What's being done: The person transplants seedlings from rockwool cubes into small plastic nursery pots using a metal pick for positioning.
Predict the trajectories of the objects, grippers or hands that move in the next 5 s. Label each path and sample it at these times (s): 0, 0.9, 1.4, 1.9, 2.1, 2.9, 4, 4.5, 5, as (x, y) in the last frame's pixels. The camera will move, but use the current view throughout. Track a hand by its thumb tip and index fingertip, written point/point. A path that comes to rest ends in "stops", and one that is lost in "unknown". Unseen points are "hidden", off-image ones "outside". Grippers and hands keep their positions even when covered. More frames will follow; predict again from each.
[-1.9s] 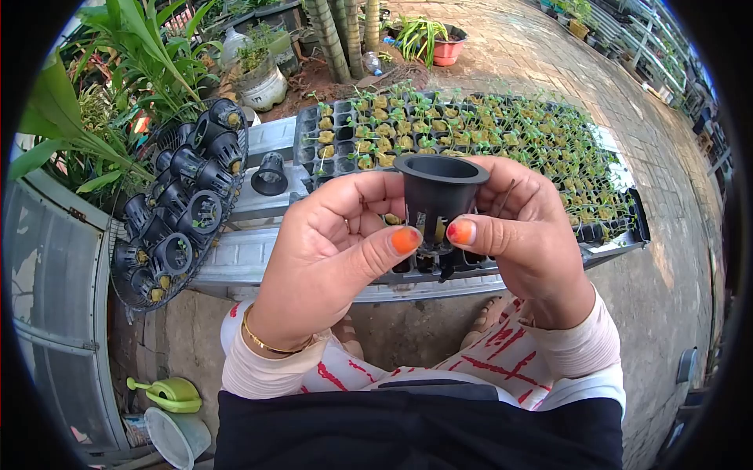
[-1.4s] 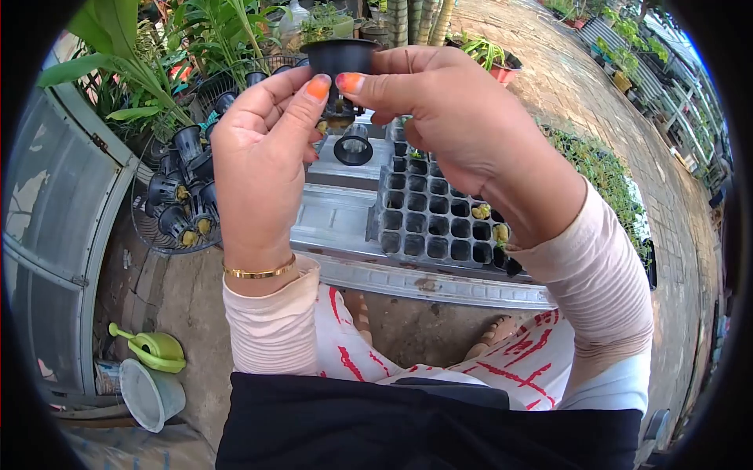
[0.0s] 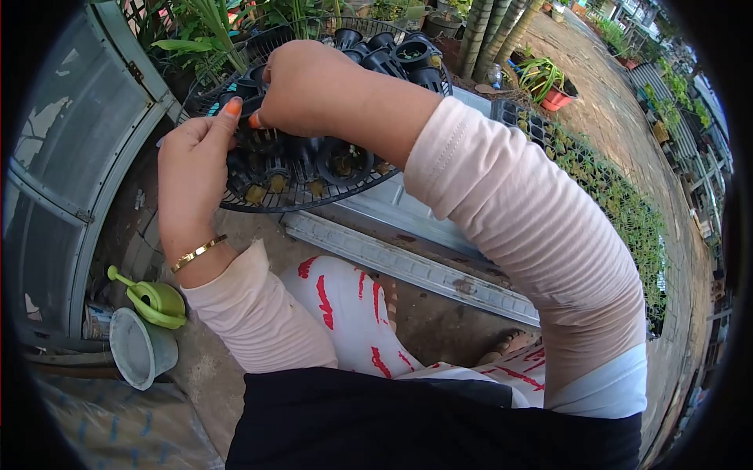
thin metal pick: hidden (694, 233) (684, 255) (670, 257) (659, 256) (654, 252) hidden hidden hidden
left hand: (237, 104)/(232, 132) (567, 212)/(574, 177) (591, 250)/(599, 226) (592, 248)/(603, 226) (597, 229)/(605, 217) (575, 212)/(593, 193) (550, 200)/(558, 186) (549, 203)/(557, 193) (545, 200)/(550, 190)
right hand: (261, 125)/(283, 96) (713, 213)/(686, 185) (708, 259)/(692, 242) (674, 255)/(668, 252) (663, 255)/(658, 254) (657, 253)/(652, 252) (610, 185)/(604, 183) (590, 172)/(584, 170) (591, 170)/(585, 168)

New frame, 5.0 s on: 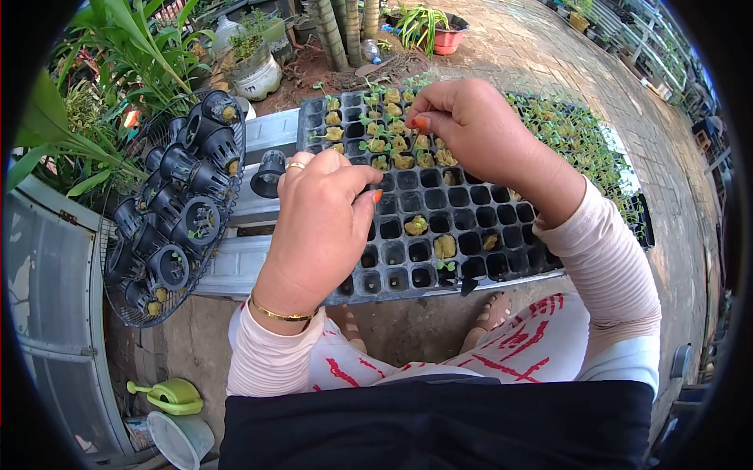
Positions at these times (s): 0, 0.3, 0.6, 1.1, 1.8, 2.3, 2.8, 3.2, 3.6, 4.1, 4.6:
seedling in rockwool cube: (425, 160) (425, 160) (425, 160) (425, 160) (425, 160) (425, 160) (425, 160) (425, 160) (425, 160) (431, 156) (446, 156)
thin metal pick: hidden hidden hidden hidden (430, 144) (432, 139) hidden hidden hidden hidden (543, 87)
left hand: (365, 195)/(369, 180) (370, 198)/(372, 181) (372, 197)/(376, 182) (372, 199)/(379, 182) (379, 201)/(383, 186) (378, 181)/(387, 168) (410, 162)/(410, 155) (397, 164)/(400, 153) (408, 159)/(408, 152) (413, 158)/(410, 152) (423, 155)/(416, 151)
right hand: (423, 119)/(419, 119) (437, 111)/(434, 109) (434, 116)/(432, 115) (425, 131)/(425, 131) (429, 129)/(433, 135) (432, 119)/(436, 128) (432, 120)/(433, 126) (428, 120)/(431, 126) (431, 120)/(432, 124) (431, 119)/(433, 123) (561, 59)/(527, 56)

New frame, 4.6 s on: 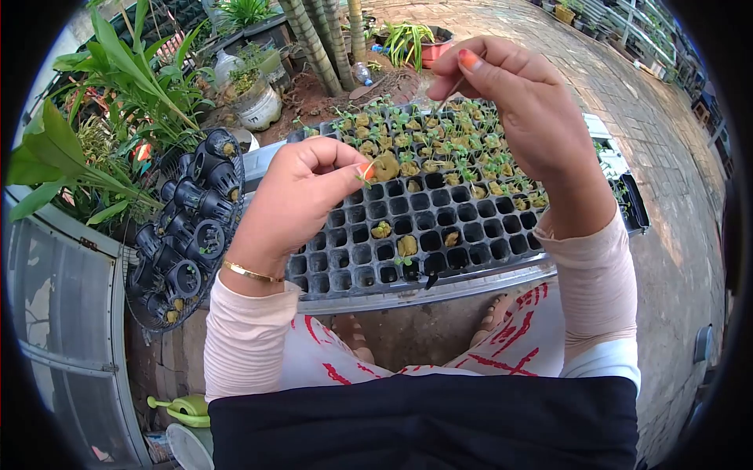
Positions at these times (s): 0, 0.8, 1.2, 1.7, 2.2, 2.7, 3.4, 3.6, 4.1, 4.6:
black slotted net pot: (265, 198) (265, 198) (265, 198) (265, 198) (270, 197) (264, 178) (332, 216) (335, 222) (337, 225) (344, 227)
seedling in rockwool cube: (385, 168) (407, 215) (429, 193) (441, 176) (451, 172) (468, 151) (429, 202) (432, 207) (415, 231) hidden
thin metal pick: (452, 90) (456, 193) hidden hidden hidden hidden hidden hidden hidden hidden
left hand: (363, 170)/(361, 167) (376, 221)/(388, 222) (323, 222)/(325, 208) (234, 224)/(232, 197) (259, 210)/(258, 191) (244, 194)/(236, 179) (280, 195)/(325, 177) (292, 200)/(329, 186) (297, 200)/(332, 188) (301, 202)/(338, 187)
right hand: (462, 60)/(434, 68) (411, 233)/(402, 192) (441, 191)/(417, 175) (449, 169)/(425, 160) (459, 165)/(435, 153) (472, 158)/(462, 131) (434, 219)/(428, 183) (440, 222)/(427, 187) (434, 241)/(415, 212) (433, 243)/(407, 219)

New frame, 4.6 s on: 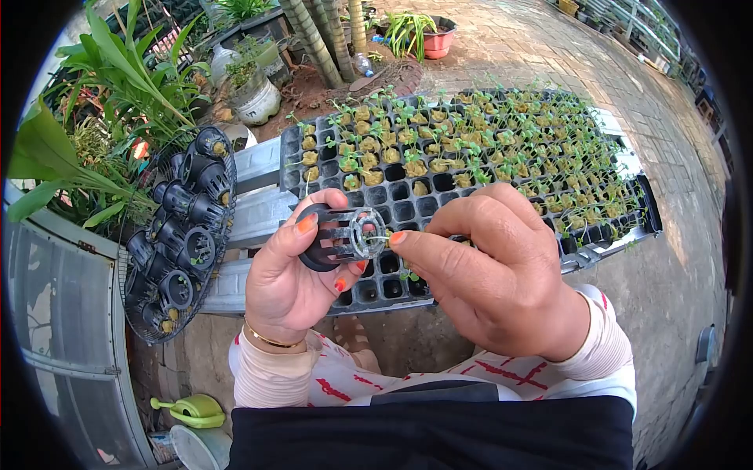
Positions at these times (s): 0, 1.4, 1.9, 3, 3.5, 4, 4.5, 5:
black slotted net pot: (341, 236) (380, 242) (390, 242) (388, 246) (391, 251) (393, 252) (398, 253) (406, 257)
seedling in rockwool cube: hidden (437, 240) (440, 234) (435, 230) (444, 231) (439, 242) (449, 239) (449, 251)
thin metal pick: hidden (522, 226) (514, 216) (506, 212) (510, 222) (515, 233) (519, 245) (521, 256)
left hand: (290, 213)/(333, 193) (354, 225)/(378, 199) (337, 214)/(393, 201) (311, 206)/(398, 211) (315, 205)/(408, 217) (324, 211)/(403, 220) (332, 214)/(401, 221) (358, 226)/(404, 223)
right hand: (443, 260)/(414, 238) (444, 257)/(441, 222) (447, 239)/(445, 219) (443, 231)/(445, 217) (457, 251)/(451, 221) (466, 262)/(445, 235) (472, 252)/(437, 186) (467, 252)/(436, 169)

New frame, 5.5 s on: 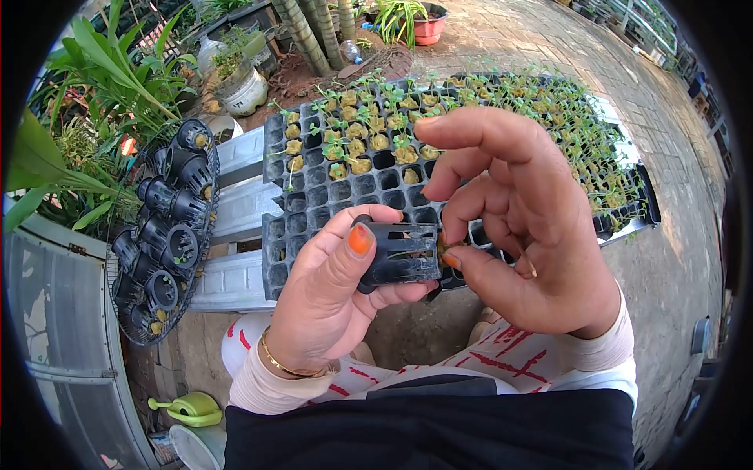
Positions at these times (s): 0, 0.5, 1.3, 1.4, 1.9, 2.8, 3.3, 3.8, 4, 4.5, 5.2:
black slotted net pot: (397, 253) (397, 252) (398, 253) (399, 252) (392, 247) (387, 236) (359, 224) (374, 223) (361, 218) (388, 240) (399, 246)
seedling in rockwool cube: (444, 248) (448, 247) (448, 245) (447, 245) (447, 241) (429, 188) (339, 194) (352, 183) (351, 197) (389, 222) (412, 244)
thin metal pick: (529, 266) (514, 233) (522, 216) (524, 218) (537, 229) (557, 166) (531, 181) (505, 196) (526, 187) (594, 157) (445, 230)
left hand: (351, 222)/(393, 211) (355, 222)/(395, 211) (347, 230)/(393, 212) (343, 222)/(391, 210) (324, 219)/(388, 208) (297, 248)/(383, 202) (253, 238)/(384, 194) (283, 192)/(386, 179) (283, 186)/(384, 175) (414, 277)/(387, 178) (404, 272)/(407, 201)
right hand: (472, 237)/(430, 122) (470, 247)/(434, 127) (458, 255)/(435, 165) (459, 249)/(434, 164) (482, 256)/(439, 150) (489, 196)/(474, 117) (423, 267)/(426, 207) (447, 211)/(446, 202) (529, 148)/(484, 148) (644, 155)/(548, 140) (489, 237)/(472, 227)

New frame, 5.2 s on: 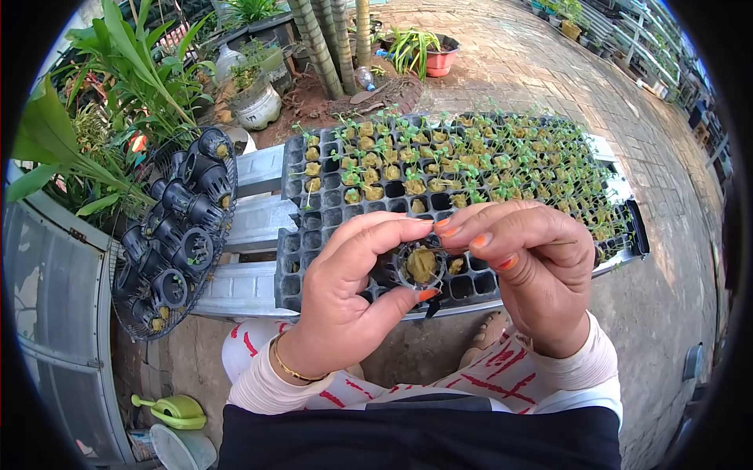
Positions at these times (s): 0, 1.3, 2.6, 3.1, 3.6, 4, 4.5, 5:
black slotted net pot: (411, 264) (409, 265) (393, 243) (378, 239) (399, 242) (440, 226) (460, 207) (452, 214)
seedling in rockwool cube: (421, 263) (419, 263) (380, 213) (373, 220) (386, 227) (413, 224) (439, 235) (432, 245)
thin metal pick: (453, 250) (455, 242) (523, 198) (526, 227) (527, 201) (527, 184) (526, 166) (512, 169)
left hand: (411, 288)/(421, 227) (426, 299)/(418, 229) (347, 215)/(403, 211) (316, 202)/(402, 206) (333, 203)/(419, 210) (350, 206)/(439, 222) (412, 259)/(393, 220) (414, 259)/(412, 231)
right hand: (487, 257)/(474, 249) (501, 248)/(490, 234) (539, 194)/(515, 172) (526, 239)/(537, 205) (483, 264)/(469, 185) (451, 276)/(448, 165) (489, 187)/(463, 167) (478, 178)/(455, 178)

